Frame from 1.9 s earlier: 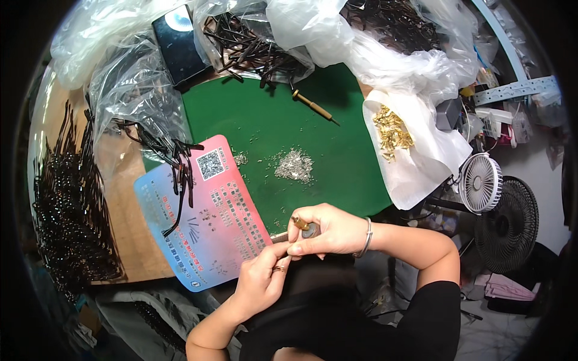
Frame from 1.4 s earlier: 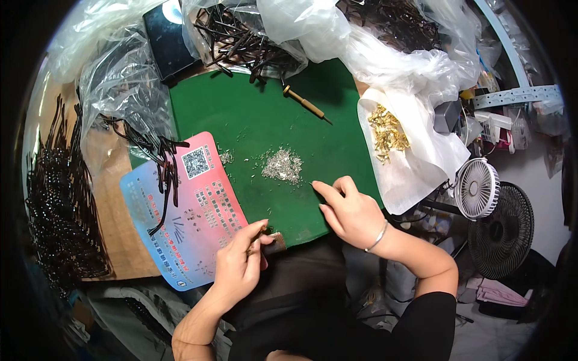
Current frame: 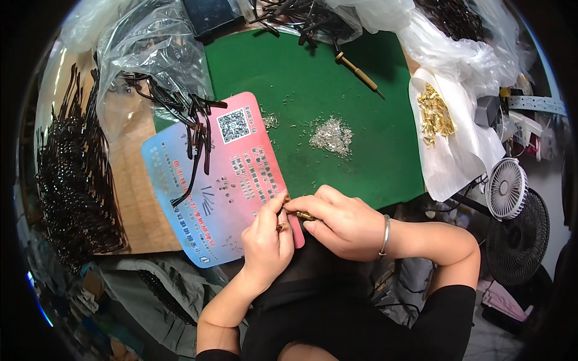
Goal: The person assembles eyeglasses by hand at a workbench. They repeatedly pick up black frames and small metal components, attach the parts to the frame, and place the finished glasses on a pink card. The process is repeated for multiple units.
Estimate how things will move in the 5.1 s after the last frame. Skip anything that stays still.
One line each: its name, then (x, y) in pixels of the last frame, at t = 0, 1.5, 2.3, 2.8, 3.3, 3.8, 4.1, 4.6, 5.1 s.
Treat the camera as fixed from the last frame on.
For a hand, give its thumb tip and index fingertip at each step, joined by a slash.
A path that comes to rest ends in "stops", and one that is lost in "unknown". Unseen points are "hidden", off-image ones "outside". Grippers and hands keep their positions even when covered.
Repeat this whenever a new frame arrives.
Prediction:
brass-tipped electric screwdriver: (307, 217) hidden hidden (452, 112) (320, 233) (325, 211) (354, 196) (349, 194) (349, 193)
dark eyeglass frame front: hidden outside (410, 65) (442, 99) (288, 239) (289, 239) (278, 247) (289, 248) (286, 247)
dark eyeglass frame front: hidden hidden (411, 39) (425, 61) (419, 60) stops
black temple arm: hidden (275, 208) (218, 182) (214, 212) (202, 210) (202, 217) (230, 234) (248, 245) (248, 241)
black temple arm: (284, 217) (272, 238) (265, 229) (269, 240) (267, 226) (275, 226) (281, 232) (286, 231) (291, 230)
left hand: (282, 215)/(282, 190) (246, 244)/(261, 176) (253, 192)/(250, 190) (258, 203)/(255, 198) (251, 194)/(250, 189) (242, 198)/(243, 195) (248, 209)/(257, 198) (258, 214)/(271, 199) (261, 211)/(275, 196)
right hand: (311, 226)/(290, 208) outside (404, 79)/(414, 71) (441, 108)/(444, 103) (310, 247)/(311, 238) (322, 221)/(313, 186) (350, 212)/(345, 184) (343, 206)/(326, 185) (343, 207)/(325, 185)

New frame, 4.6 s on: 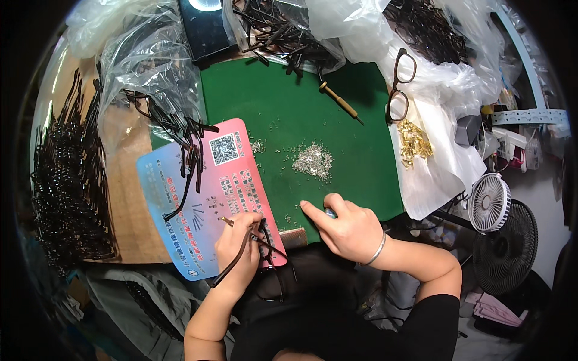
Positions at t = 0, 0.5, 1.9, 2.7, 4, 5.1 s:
brass-tipped electric screwdriver: (330, 213) (329, 212) (303, 219) (300, 217) (325, 213) (302, 237)
dark eyeglass frame front: (273, 263) (270, 261) (266, 265) (268, 266) (249, 205) (254, 204)
black temple arm: (235, 259) (235, 255) (229, 232) (233, 230) (194, 193) (195, 176)
black temple arm: (270, 246) (275, 245) (272, 246) (273, 245) (269, 277) (257, 298)
left hand: (245, 230)/(256, 216) (247, 228)/(260, 214) (246, 225)/(263, 213) (253, 222)/(266, 214) (275, 266)/(277, 258) (268, 249)/(265, 247)
right hand: (325, 224)/(308, 204) (324, 225)/(307, 205) (299, 237)/(277, 220) (296, 230)/(282, 215) (323, 226)/(298, 206) (303, 250)/(277, 245)

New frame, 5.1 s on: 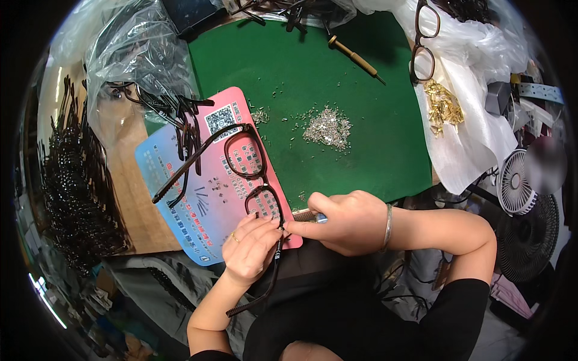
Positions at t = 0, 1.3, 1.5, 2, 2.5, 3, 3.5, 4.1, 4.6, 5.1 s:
brass-tipped electric screwdriver: (319, 218) (311, 208) (321, 194) (323, 195) (438, 128) (453, 102) (346, 197) (335, 221) (359, 193) (372, 171)
dark eyeglass frame front: (264, 182) (246, 216) (147, 259) (157, 243) stops
black temple arm: (191, 160) (159, 166) (134, 199) (148, 190) stops
black temple arm: (267, 291) (262, 235) (193, 229) (122, 216) stops
black temple arm: (186, 179) (186, 179) (186, 179) (191, 130) (206, 204) (283, 210) (307, 236) (319, 260) (290, 239) (290, 213)
left hand: (282, 231)/(278, 230) (302, 253)/(301, 249) (184, 228)/(174, 221) (204, 143)/(185, 124) (219, 198)/(212, 177) (272, 207)/(272, 193) (305, 244)/(319, 223) (313, 263)/(326, 248) (286, 235)/(295, 215) (283, 212)/(287, 191)
right hand: (320, 231)/(291, 228) (320, 221)/(303, 197) (326, 209)/(313, 189) (323, 212)/(314, 191) (422, 135)/(428, 130) (437, 107)/(444, 102) (316, 222)/(316, 209) (319, 255)/(312, 230) (347, 216)/(348, 179) (360, 184)/(349, 160)

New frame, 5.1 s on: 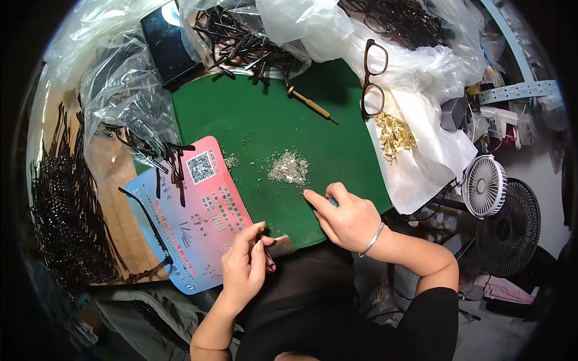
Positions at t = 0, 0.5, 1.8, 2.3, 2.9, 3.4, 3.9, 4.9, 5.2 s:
brass-tipped electric screwdriver: (332, 201) (328, 203) (271, 241) (269, 236) (307, 217) (315, 219) hidden hidden (326, 228)
black temple arm: (263, 242) (248, 237) (247, 239) (245, 237) hidden hidden hidden hidden hidden
black temple arm: hidden hidden hidden hidden hidden (226, 95) (248, 258) (268, 252) (285, 253)
left hand: (257, 242)/(260, 224) (245, 242)/(247, 225) (250, 236)/(247, 221) (249, 236)/(249, 222) (256, 135)/(254, 126) (213, 124)/(212, 114) (266, 269)/(258, 245) (271, 261)/(272, 245) (281, 264)/(293, 246)
right hand: (323, 214)/(311, 194) (322, 217)/(305, 197) (268, 243)/(255, 235) (267, 245)/(256, 232) (298, 227)/(291, 208) (317, 225)/(313, 212) (389, 148)/(390, 140) (390, 166)/(398, 163) (298, 247)/(305, 240)

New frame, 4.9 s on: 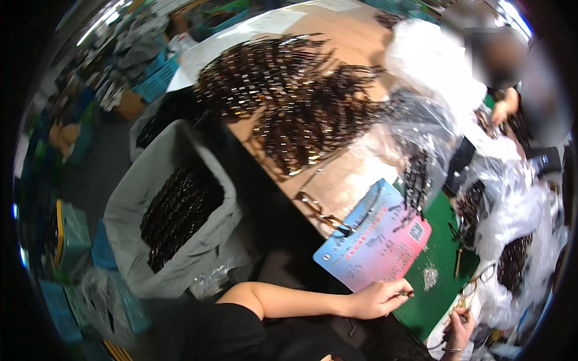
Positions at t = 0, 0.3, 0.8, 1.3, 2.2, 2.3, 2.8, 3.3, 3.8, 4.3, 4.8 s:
brass-tipped electric screwdriver: hidden (426, 310) (393, 319) (394, 313) (414, 307) (414, 308) (405, 301) (395, 293) (388, 291) (408, 295) hidden
black temple arm: (406, 294) (400, 304) (383, 315) (376, 320) (385, 290) (379, 288) (381, 282) (383, 284) (381, 282) (374, 289) (364, 297)
left hand: (404, 299)/(410, 294) (396, 306)/(403, 305) (383, 316)/(382, 320) (373, 323)/(390, 320) (377, 289)/(390, 284) (377, 287)/(389, 281) (378, 283)/(387, 277) (379, 283)/(392, 274) (379, 281)/(391, 274) (382, 271)/(398, 271) (374, 291)/(396, 267)
right hand: (453, 315)/(456, 317) (408, 307)/(412, 307) (390, 323)/(398, 318) (381, 329)/(383, 310) (405, 308)/(413, 294) (405, 308)/(413, 293) (397, 309)/(404, 293) (395, 296)/(392, 288) (389, 293)/(384, 285) (404, 301)/(411, 291) (474, 272)/(476, 275)

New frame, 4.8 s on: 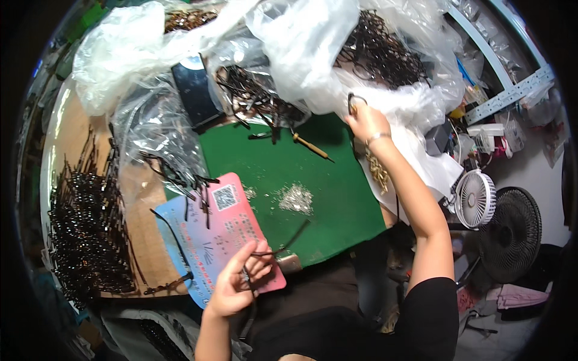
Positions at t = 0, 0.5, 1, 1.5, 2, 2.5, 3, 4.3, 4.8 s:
brass-tipped electric screwdriver: hidden hidden hidden (295, 260) (303, 253) (310, 246) (305, 245) hidden (299, 256)
dark eyeglass frame front: (354, 117) (276, 276) (273, 285) (274, 283) (270, 288) (270, 290) (270, 290) (270, 291) (246, 247)
black temple arm: (287, 244) (208, 233) (209, 265) (216, 271) (239, 287) (238, 285) (229, 272) (225, 254) (210, 210)
black temple arm: (252, 302) (247, 279) (258, 280) (264, 277) (268, 278) (270, 277) (267, 276) (269, 275) (255, 234)
left hand: (254, 287)/(250, 243) (234, 248)/(232, 246) (243, 251)/(243, 249) (243, 254)/(243, 250) (243, 263)/(254, 249) (246, 262)/(256, 249) (249, 262)/(258, 249) (246, 261)/(255, 246) (219, 225)/(220, 208)
right hand: (352, 117)/(358, 116) (305, 282)/(300, 280) (299, 289)/(287, 285) (300, 266)/(282, 248) (318, 258)/(300, 244) (310, 257)/(290, 246) (300, 260)/(279, 248) (281, 257)/(274, 246) (300, 274)/(283, 252)

